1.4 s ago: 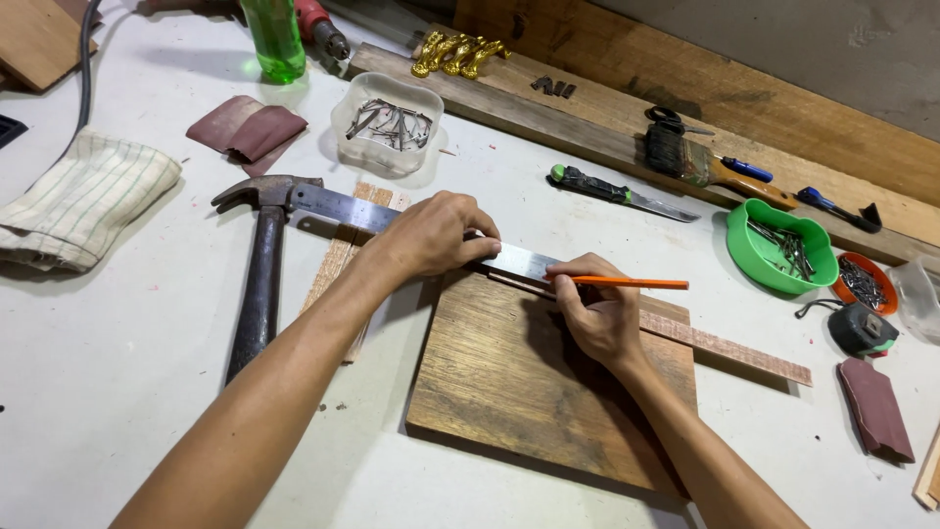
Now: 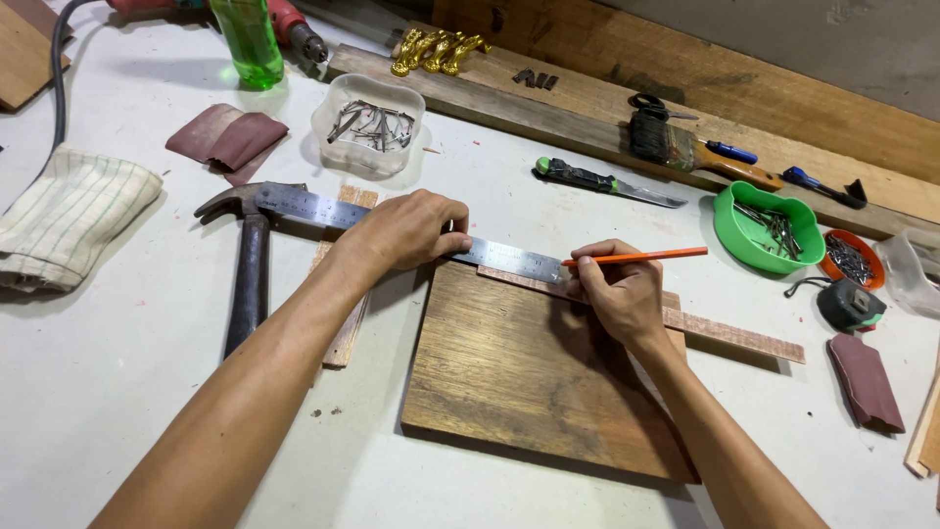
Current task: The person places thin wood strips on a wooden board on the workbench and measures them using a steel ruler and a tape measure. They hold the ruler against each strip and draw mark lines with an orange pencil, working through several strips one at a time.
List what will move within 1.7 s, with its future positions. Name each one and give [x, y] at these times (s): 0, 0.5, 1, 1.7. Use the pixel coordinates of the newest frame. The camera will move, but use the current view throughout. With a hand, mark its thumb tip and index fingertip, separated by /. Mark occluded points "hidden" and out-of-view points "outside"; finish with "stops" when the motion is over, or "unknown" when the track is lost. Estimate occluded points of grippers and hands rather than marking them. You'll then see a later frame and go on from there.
steel ruler: [413, 234] [410, 231] [405, 231] [454, 324]
orange pencil: [636, 257] [619, 270] [641, 262] [698, 313]
left hand: [470, 247]/[458, 243] [471, 244]/[458, 240] [467, 243]/[455, 237] [504, 276]/[502, 270]
right hand: [584, 258]/[577, 258] [572, 277]/[566, 276] [590, 265]/[580, 269] [650, 302]/[635, 284]

